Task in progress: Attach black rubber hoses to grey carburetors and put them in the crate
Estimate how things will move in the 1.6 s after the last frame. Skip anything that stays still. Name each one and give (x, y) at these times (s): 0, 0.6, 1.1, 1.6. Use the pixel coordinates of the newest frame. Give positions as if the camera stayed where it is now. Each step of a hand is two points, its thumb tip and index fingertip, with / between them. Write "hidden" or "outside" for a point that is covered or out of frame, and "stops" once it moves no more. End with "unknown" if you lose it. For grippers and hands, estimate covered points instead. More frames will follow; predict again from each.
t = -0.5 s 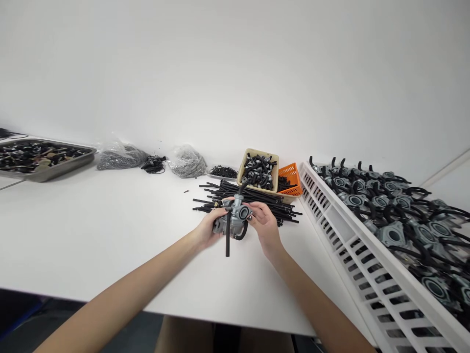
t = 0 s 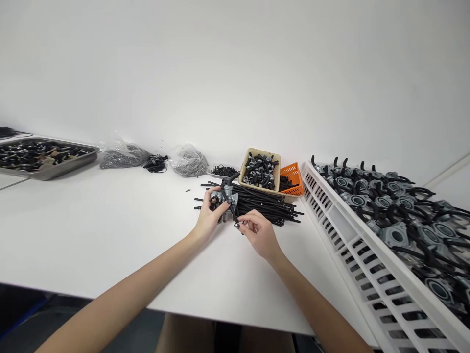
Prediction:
grey carburetor: (225, 201) (229, 205) (230, 207) (233, 208)
right hand: (240, 225)/(238, 222) (245, 219)/(244, 220) (242, 220)/(244, 223) (245, 217)/(249, 201)

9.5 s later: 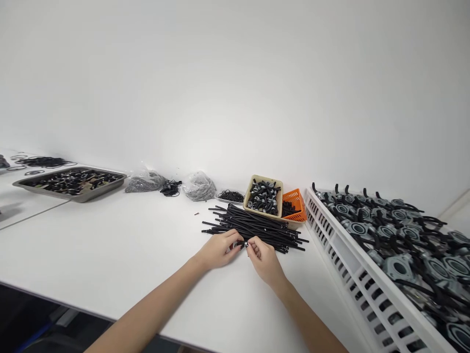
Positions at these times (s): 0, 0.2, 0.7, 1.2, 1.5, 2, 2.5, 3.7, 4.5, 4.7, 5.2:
carburetor cap with curved black tube: (242, 244) (239, 243) (240, 248) (243, 251) (242, 251) (240, 252) (255, 242) (258, 236) stops
grey carburetor: hidden hidden (136, 216) (136, 216) (136, 216) (143, 215) (235, 278) (246, 251) stops
left hand: (239, 246)/(244, 244) (237, 247)/(242, 242) (238, 251)/(242, 247) (238, 253)/(241, 243) (187, 240)/(184, 239) (140, 224)/(136, 227) (242, 261)/(229, 268) (250, 253)/(251, 235) (249, 255)/(251, 237) (249, 257)/(250, 239) (248, 257)/(254, 236)
right hand: (249, 245)/(249, 252) (248, 245)/(248, 251) (246, 248)/(245, 252) (247, 249)/(246, 249) (246, 249)/(246, 249) (245, 250)/(245, 251) (258, 236)/(258, 239) (253, 239)/(253, 230) (247, 240)/(247, 232) (253, 238)/(251, 237) (247, 244)/(246, 233)

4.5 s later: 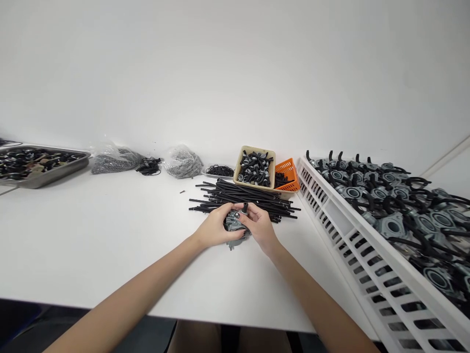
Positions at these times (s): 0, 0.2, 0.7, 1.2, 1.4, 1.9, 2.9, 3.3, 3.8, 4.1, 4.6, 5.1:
right hand: (237, 215)/(237, 207) (243, 212)/(241, 211) (237, 219)/(235, 208) (241, 217)/(240, 207) (243, 215)/(238, 210) (242, 218)/(238, 210) (244, 216)/(242, 213) (243, 215)/(242, 214) (241, 218)/(245, 215) (244, 216)/(243, 214) (242, 217)/(240, 214) (243, 215)/(240, 211)

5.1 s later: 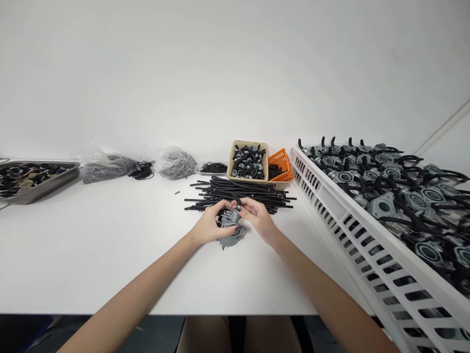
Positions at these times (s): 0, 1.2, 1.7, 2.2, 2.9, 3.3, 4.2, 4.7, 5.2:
carburetor cap with curved black tube: (238, 202) (242, 210) (241, 211) (246, 204) (209, 178) (212, 177) (208, 178) (209, 179) (204, 177)
grey carburetor: (231, 227) (229, 233) (233, 233) (233, 232) (211, 206) (212, 207) (210, 205) (211, 206) (208, 204)
long black rubber hose: hidden hidden hidden hidden hidden hidden (297, 182) (280, 191) (259, 215)
left hand: (234, 227)/(234, 211) (233, 234)/(238, 208) (229, 224)/(237, 201) (232, 212)/(244, 222) (202, 194)/(209, 192) (204, 195)/(211, 193) (201, 193)/(207, 191) (201, 194)/(208, 191) (198, 194)/(202, 192)
right hand: (235, 210)/(233, 206) (238, 217)/(238, 212) (233, 217)/(238, 218) (236, 210)/(237, 211) (265, 194)/(262, 188) (270, 191)/(265, 189) (290, 183)/(290, 182) (254, 195)/(258, 195) (232, 209)/(234, 214)

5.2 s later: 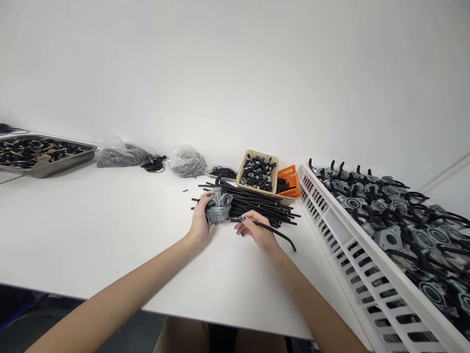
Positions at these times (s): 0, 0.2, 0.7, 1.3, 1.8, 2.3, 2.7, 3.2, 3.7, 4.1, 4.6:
carburetor cap with curved black tube: (219, 180) (221, 181) (218, 181) (217, 180) (216, 179) (216, 179) (216, 180) (221, 184) (232, 188) (235, 191) (240, 201)
grey carburetor: (218, 207) (220, 208) (218, 207) (219, 207) (217, 207) (217, 208) (218, 209) (221, 212) (227, 218) (228, 221) (230, 230)
long black rubber hose: (267, 227) (272, 235) (271, 233) (273, 232) (273, 231) (273, 232) (273, 233) (273, 241) (247, 202) (242, 215) (218, 198)
left hand: (211, 196)/(214, 195) (212, 198)/(215, 194) (211, 198)/(213, 195) (210, 198)/(213, 196) (209, 198)/(213, 195) (209, 198)/(212, 195) (210, 199)/(212, 195) (213, 201)/(215, 199) (219, 203)/(225, 202) (215, 197)/(230, 206) (224, 203)/(235, 218)
right hand: (242, 216)/(242, 221) (234, 220)/(235, 226) (237, 220)/(244, 231) (240, 217)/(247, 229) (240, 217)/(247, 229) (240, 216)/(246, 228) (238, 218)/(244, 229) (236, 220)/(238, 225) (237, 222)/(247, 206) (237, 229)/(240, 209) (236, 247)/(245, 197)

